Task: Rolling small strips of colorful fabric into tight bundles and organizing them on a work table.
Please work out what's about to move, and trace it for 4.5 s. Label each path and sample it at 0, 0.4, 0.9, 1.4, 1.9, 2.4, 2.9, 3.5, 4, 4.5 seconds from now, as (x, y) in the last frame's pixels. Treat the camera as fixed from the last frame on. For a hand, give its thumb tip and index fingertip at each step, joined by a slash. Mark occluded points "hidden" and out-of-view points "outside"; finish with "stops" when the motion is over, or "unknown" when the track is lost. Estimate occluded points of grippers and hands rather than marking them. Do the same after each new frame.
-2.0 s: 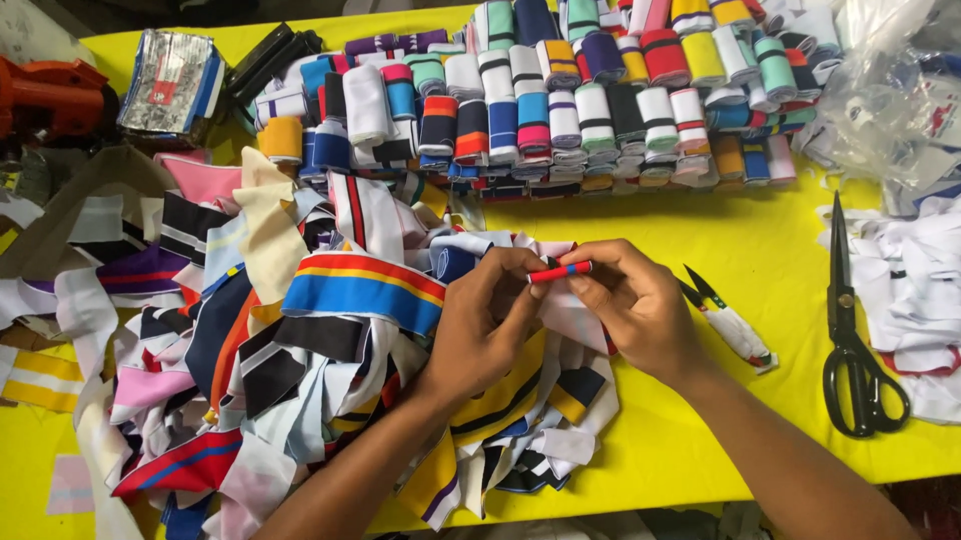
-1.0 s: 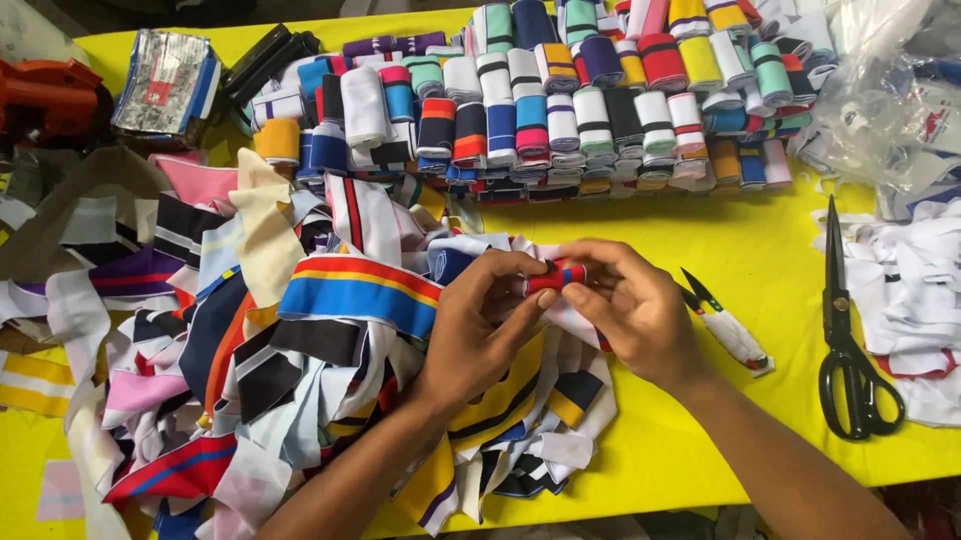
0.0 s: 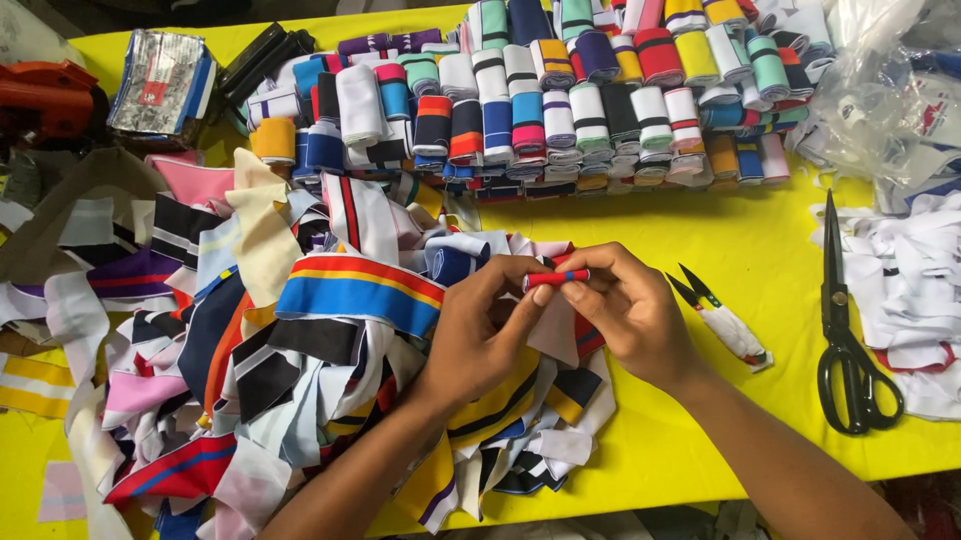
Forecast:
left hand: (548, 289)/(553, 267) (546, 288)/(553, 267) (505, 273)/(541, 263) (543, 285)/(542, 252) (549, 292)/(547, 264) (544, 292)/(547, 266) (558, 299)/(552, 253) (541, 288)/(551, 264) (543, 300)/(555, 271) (547, 287)/(550, 259)

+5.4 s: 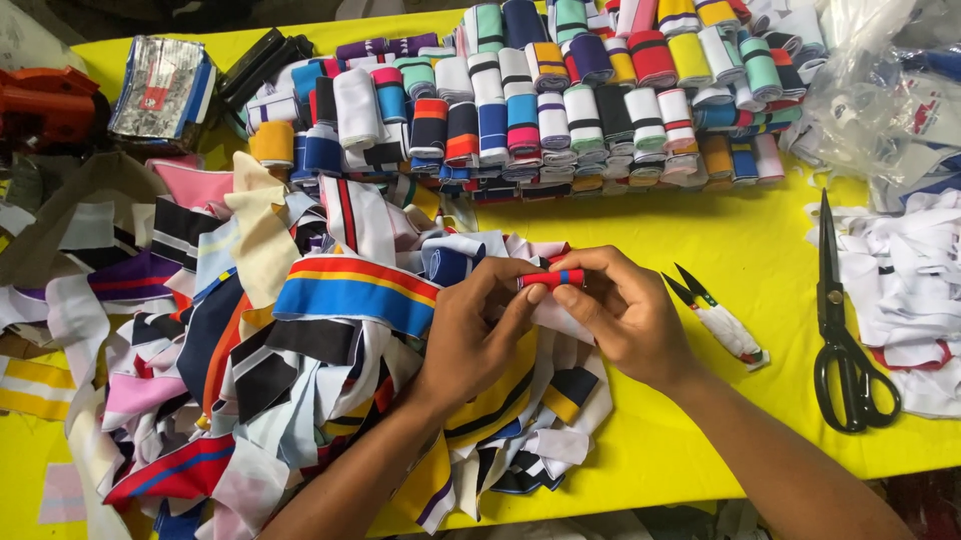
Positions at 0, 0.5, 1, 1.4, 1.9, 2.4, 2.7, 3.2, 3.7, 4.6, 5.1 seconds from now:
left hand: (538, 293)/(543, 270) (533, 295)/(541, 270) (506, 287)/(526, 249) (567, 319)/(532, 222) (527, 283)/(530, 259) (527, 287)/(534, 262) (529, 288)/(541, 255) (536, 293)/(537, 272) (538, 292)/(538, 265) (543, 293)/(547, 272) (541, 291)/(546, 269)
right hand: (561, 296)/(554, 270) (566, 298)/(558, 270) (584, 295)/(561, 275) (561, 287)/(552, 274) (563, 288)/(556, 249) (571, 287)/(561, 260) (578, 288)/(567, 265) (576, 290)/(561, 252) (570, 287)/(557, 261) (565, 299)/(561, 275) (565, 301)/(561, 273)

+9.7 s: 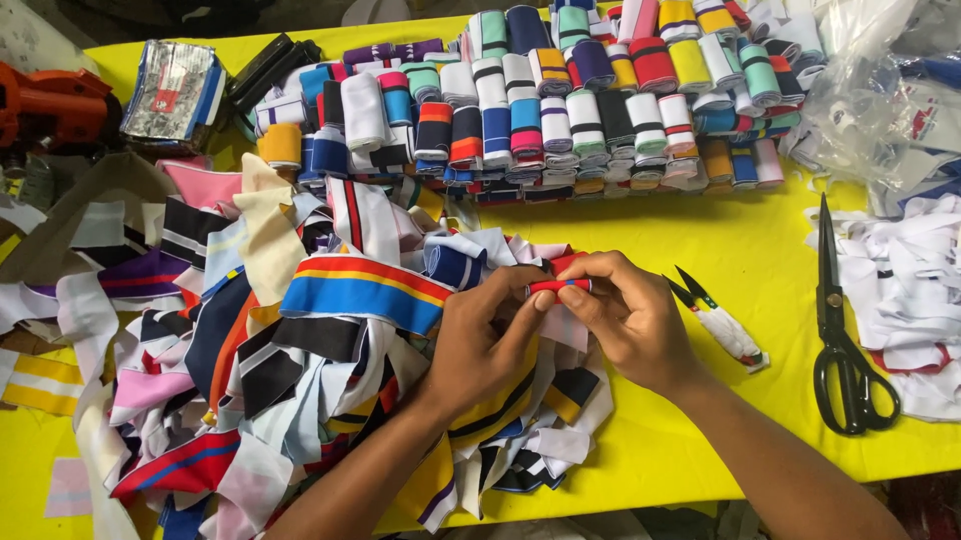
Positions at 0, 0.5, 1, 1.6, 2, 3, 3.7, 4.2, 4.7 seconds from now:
left hand: (547, 296)/(556, 276) (544, 294)/(552, 273) (548, 298)/(552, 275) (546, 294)/(553, 272) (542, 292)/(549, 268) (540, 291)/(547, 269) (541, 296)/(538, 260) (549, 299)/(548, 272) (545, 298)/(549, 276)

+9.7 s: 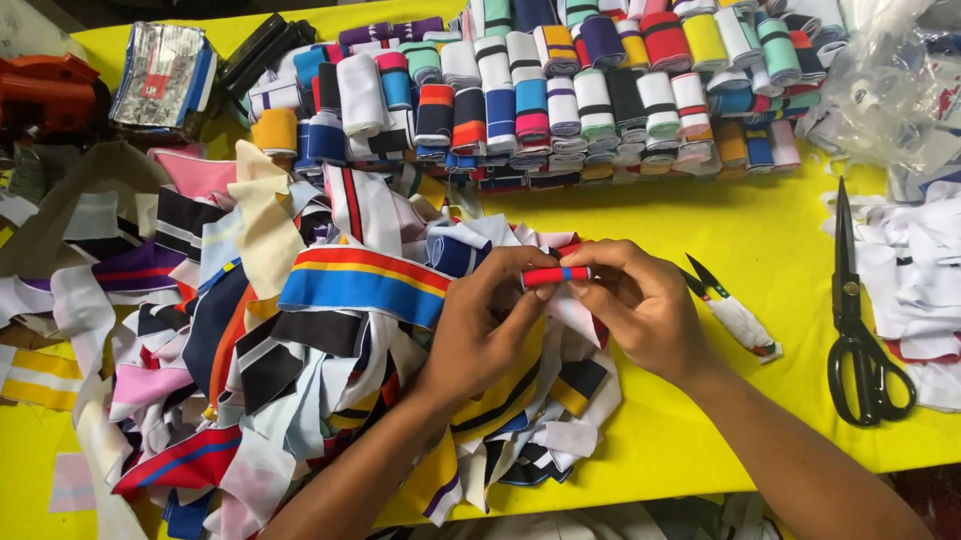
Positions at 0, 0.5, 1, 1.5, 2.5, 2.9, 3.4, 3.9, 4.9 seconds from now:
right hand: (576, 291)/(571, 263) (595, 286)/(570, 265) (573, 287)/(568, 260) (572, 290)/(567, 262) (585, 288)/(574, 265) (601, 280)/(575, 266) (582, 280)/(570, 244) (577, 285)/(571, 257) (576, 278)/(560, 248)

